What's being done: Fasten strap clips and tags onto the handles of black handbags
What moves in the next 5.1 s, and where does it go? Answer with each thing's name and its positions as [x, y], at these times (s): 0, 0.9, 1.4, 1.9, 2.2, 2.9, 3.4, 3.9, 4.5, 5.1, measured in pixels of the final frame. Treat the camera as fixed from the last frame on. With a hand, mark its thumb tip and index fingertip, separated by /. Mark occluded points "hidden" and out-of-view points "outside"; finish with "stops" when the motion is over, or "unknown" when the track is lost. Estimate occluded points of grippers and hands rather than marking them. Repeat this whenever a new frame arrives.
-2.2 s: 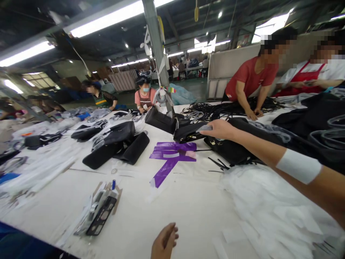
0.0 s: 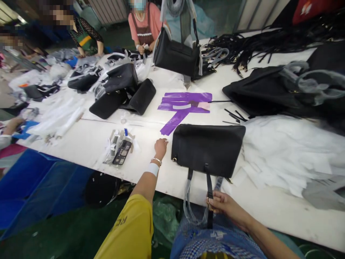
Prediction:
white protective sleeve: [164, 140] [196, 201] [190, 204] [189, 217] [195, 208] [193, 207] [194, 205] [196, 206] [197, 204] [197, 201]
left hand: [168, 142]/[167, 140] [196, 195]/[197, 190] [195, 193]/[194, 191] [199, 203]/[198, 200] [202, 210]/[197, 203] [200, 205]/[198, 197] [201, 202]/[200, 197] [205, 210]/[202, 197] [204, 201]/[203, 193] [203, 197]/[202, 190]
right hand: [209, 200]/[207, 200] [204, 197]/[201, 195] [213, 194]/[210, 190] [216, 192]/[214, 187] [218, 188]/[218, 184] [211, 187]/[211, 183] [208, 186]/[204, 187] [208, 186]/[210, 190] [207, 186]/[204, 188] [205, 187]/[203, 187]

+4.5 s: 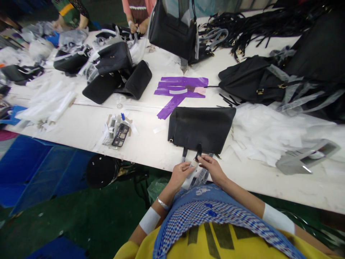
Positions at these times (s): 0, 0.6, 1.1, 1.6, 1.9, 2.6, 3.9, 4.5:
black handbag with wrapped handles: [201, 129] [201, 129] [201, 128] [201, 128] [201, 127] [201, 128] [200, 129] [201, 115]
white protective sleeve: [190, 173] [190, 167] [194, 167] [198, 165] [202, 155] [193, 153] [213, 111] [213, 111]
left hand: [196, 168]/[195, 164] [196, 166]/[195, 162] [194, 161]/[195, 161] [195, 153]/[195, 155] [199, 147]/[199, 147] [186, 170]/[182, 162] [171, 174]/[172, 171] [167, 152]/[158, 139]
right hand: [199, 157]/[197, 159] [197, 158]/[196, 159] [198, 154]/[197, 155] [198, 149]/[199, 150] [199, 150]/[196, 153] [196, 149]/[199, 150] [216, 146]/[225, 137] [217, 119]/[217, 120]

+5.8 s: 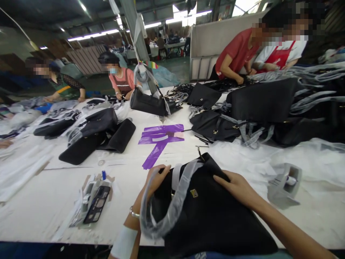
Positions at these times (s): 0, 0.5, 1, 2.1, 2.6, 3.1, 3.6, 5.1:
black handbag with wrapped handles: [210, 212] [185, 194] [184, 185] [187, 194] [191, 194] [194, 207] stops
thin black strap tag with gold buckle: hidden [200, 146] [189, 149] [202, 173] [206, 179] [207, 178] [203, 178] [202, 174]
left hand: [170, 167]/[169, 172] [162, 172]/[162, 170] [182, 161]/[177, 151] [187, 159]/[183, 158] [192, 158]/[191, 161] [202, 175]/[204, 171] [194, 176]/[196, 175] [198, 172]/[199, 172]
right hand: [214, 176]/[210, 176] [203, 149]/[201, 147] [193, 143]/[192, 146] [206, 177]/[202, 179] [210, 178]/[208, 178] [209, 176]/[206, 175] [208, 179]/[206, 176] [208, 176]/[203, 170]

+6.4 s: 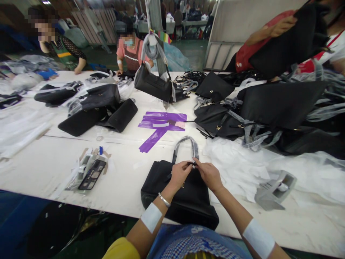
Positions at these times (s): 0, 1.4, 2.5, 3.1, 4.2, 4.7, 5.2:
thin black strap tag with gold buckle: [192, 164] [198, 166] [198, 170] [201, 171] [198, 170] [198, 177] [193, 179]
left hand: [193, 165]/[194, 163] [196, 170]/[198, 169] [196, 175]/[197, 170] [196, 172]/[198, 171] [197, 170]/[195, 170] [201, 184]/[197, 183] [198, 187]/[195, 189]
right hand: [198, 167]/[193, 158] [201, 165]/[201, 166] [199, 172]/[199, 168] [199, 173]/[198, 166] [201, 170]/[197, 168] [203, 164]/[201, 167] [194, 165]/[191, 168]

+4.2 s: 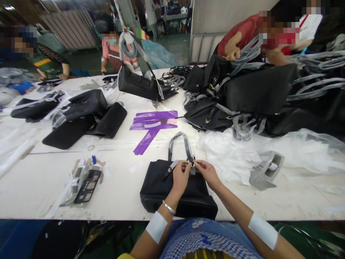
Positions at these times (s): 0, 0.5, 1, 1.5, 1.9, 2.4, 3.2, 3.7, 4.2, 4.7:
thin black strap tag with gold buckle: [193, 164] [193, 171] [190, 173] [190, 172] [190, 172] [194, 170] [195, 169] [194, 174] [192, 172] [191, 173]
white protective sleeve: hidden hidden hidden hidden [225, 174] [199, 182] [182, 191] [181, 189] [181, 192] [181, 192]
left hand: [191, 164]/[190, 164] [196, 177]/[194, 176] [194, 180]/[191, 182] [190, 178]/[189, 177] [191, 177]/[190, 175] [196, 176]/[197, 175] [187, 185]/[185, 179] [184, 182]/[184, 179] [186, 183]/[185, 183] [186, 183]/[186, 182]
right hand: [195, 163]/[192, 162] [198, 157]/[196, 160] [189, 160]/[186, 162] [203, 174]/[199, 173] [226, 178]/[220, 176] [203, 172]/[202, 171] [197, 171]/[194, 171] [196, 174]/[195, 173] [198, 169]/[197, 169] [196, 170]/[196, 170]

